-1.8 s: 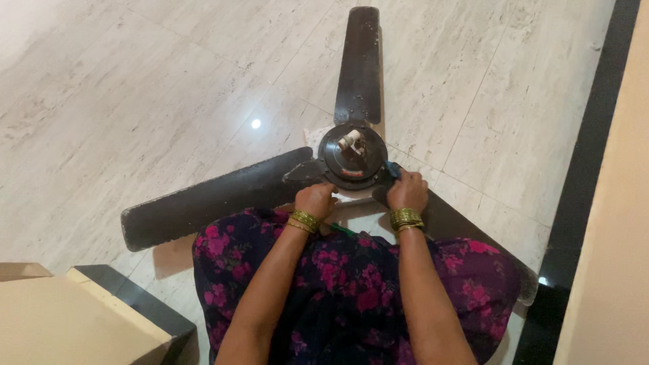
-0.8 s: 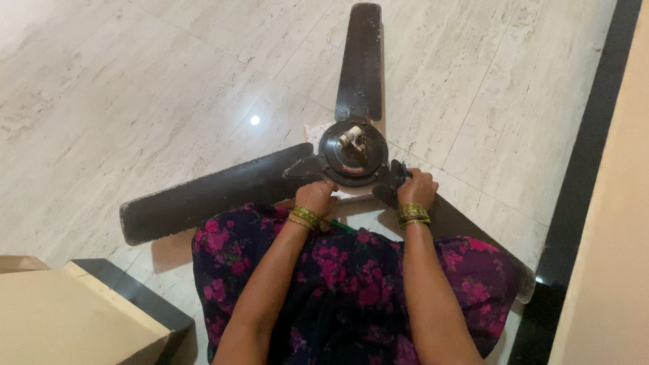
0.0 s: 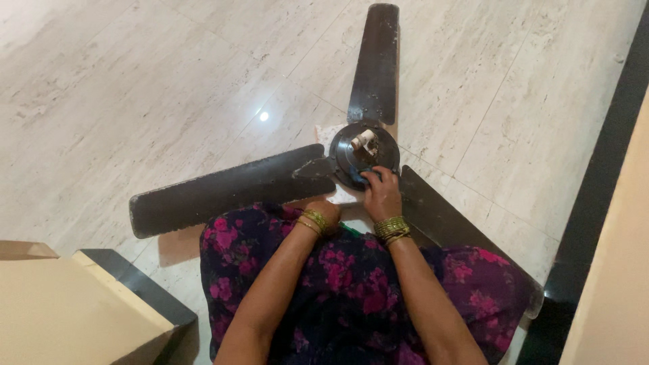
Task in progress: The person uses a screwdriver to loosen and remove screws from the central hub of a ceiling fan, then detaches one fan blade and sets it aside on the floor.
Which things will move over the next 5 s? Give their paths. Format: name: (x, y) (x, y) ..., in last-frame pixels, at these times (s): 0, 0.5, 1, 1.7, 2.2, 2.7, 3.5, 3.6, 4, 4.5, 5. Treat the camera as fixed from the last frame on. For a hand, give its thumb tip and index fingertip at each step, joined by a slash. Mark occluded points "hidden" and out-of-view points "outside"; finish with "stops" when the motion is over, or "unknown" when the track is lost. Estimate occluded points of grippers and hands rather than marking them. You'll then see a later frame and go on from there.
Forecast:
dark blue cloth: (367, 175) (309, 178) (247, 181) (276, 169) (330, 164) (383, 160) (356, 86) (358, 75) (376, 75) (384, 137) (398, 179)
left hand: (335, 221)/(331, 218) (346, 218)/(345, 210) (345, 225)/(345, 217) (349, 221)/(349, 215) (346, 221)/(345, 216) (342, 235)/(340, 235) (340, 243)/(340, 240) (340, 243)/(339, 240) (340, 238)/(340, 231) (346, 238)/(346, 225) (344, 231)/(339, 222)
right hand: (369, 187)/(364, 174) (320, 188)/(309, 175) (262, 180)/(249, 176) (282, 177)/(278, 179) (336, 180)/(335, 182) (396, 159)/(387, 151) (360, 93)/(356, 80) (359, 86)/(358, 72) (387, 78)/(377, 63) (402, 142)/(384, 129) (404, 194)/(408, 177)

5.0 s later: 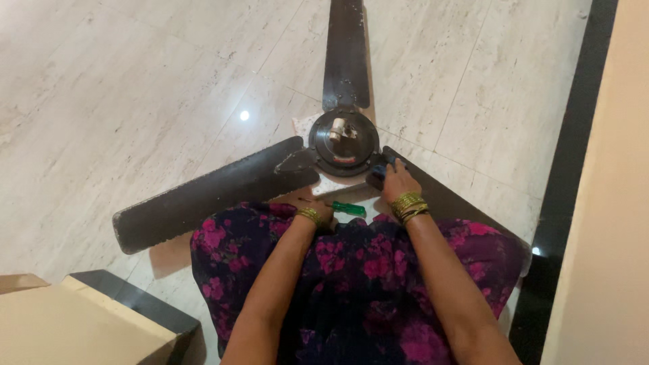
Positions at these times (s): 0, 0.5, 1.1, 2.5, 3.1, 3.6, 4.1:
dark blue cloth: (379, 168) (414, 194) (319, 180) (348, 180) (308, 186) (272, 175) (323, 185)
left hand: (333, 226)/(328, 218) (335, 228)/(334, 217) (342, 220)/(338, 205) (329, 211)/(330, 209) (329, 207)/(329, 199) (334, 212)/(332, 199) (330, 215)/(329, 213)
right hand: (388, 182)/(389, 164) (426, 189)/(429, 186) (326, 179)/(322, 172) (354, 177)/(348, 173) (314, 190)/(308, 181) (279, 190)/(268, 177) (330, 184)/(325, 174)

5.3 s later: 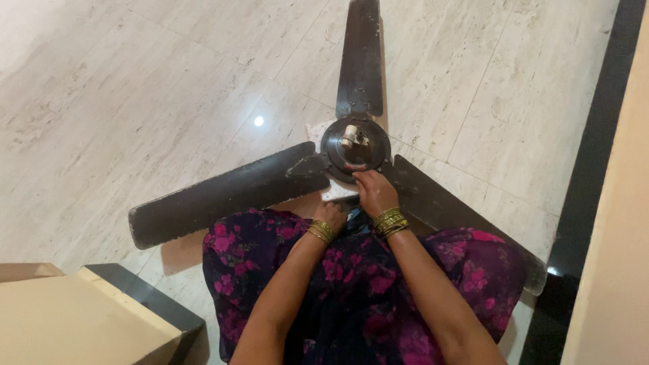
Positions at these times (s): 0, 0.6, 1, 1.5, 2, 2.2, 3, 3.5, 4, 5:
green-handled screwdriver: hidden (344, 228) (337, 189) (370, 180) (424, 146) (425, 147) (420, 145) (421, 146) (410, 144) (405, 145)
left hand: (341, 218)/(341, 220) (339, 218)/(338, 220) (331, 200)/(329, 187) (357, 200)/(348, 175) (337, 193)/(336, 185) (338, 194)/(337, 185) (341, 196)/(344, 171) (343, 198)/(345, 175) stops
right hand: (359, 182)/(355, 176) (352, 177)/(362, 180) (357, 207)/(354, 201) (379, 173)/(379, 157) (439, 143)/(443, 125) (440, 140)/(443, 126) (436, 136)/(439, 128) (437, 137)/(440, 127) (425, 143)/(426, 116) (413, 142)/(413, 125)

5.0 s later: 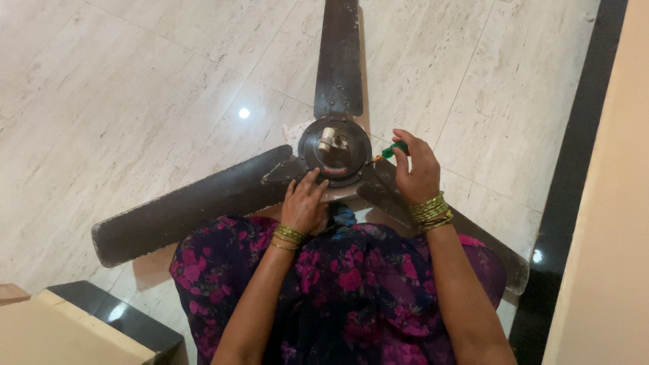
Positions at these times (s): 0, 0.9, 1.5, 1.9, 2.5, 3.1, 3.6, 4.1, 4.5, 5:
right hand: (397, 149)/(397, 131) (402, 143)/(414, 125) (404, 143)/(418, 126) (404, 142)/(414, 123) (406, 140)/(412, 124) (409, 138)/(411, 126) (400, 139)/(410, 132) (402, 140)/(400, 128) (406, 139)/(415, 128) (400, 139)/(410, 130)

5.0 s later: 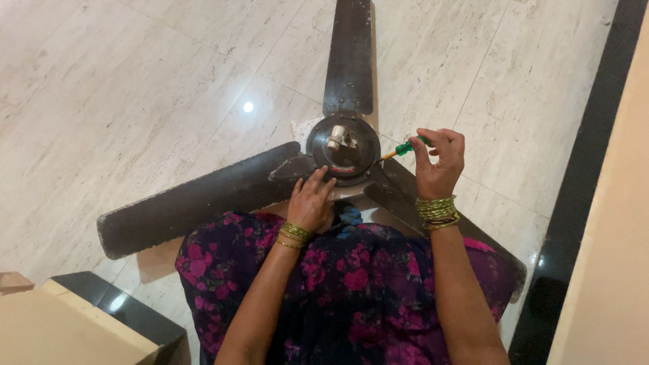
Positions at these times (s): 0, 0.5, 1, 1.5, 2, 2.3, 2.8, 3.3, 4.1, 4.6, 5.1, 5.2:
right hand: (411, 139)/(421, 130) (417, 136)/(428, 130) (406, 141)/(422, 123) (410, 140)/(434, 123) (408, 140)/(431, 124) (408, 140)/(430, 123) (411, 137)/(428, 125) (413, 138)/(422, 125) (409, 141)/(412, 125) (411, 140)/(415, 129) (415, 139)/(420, 131) (419, 139)/(422, 128)

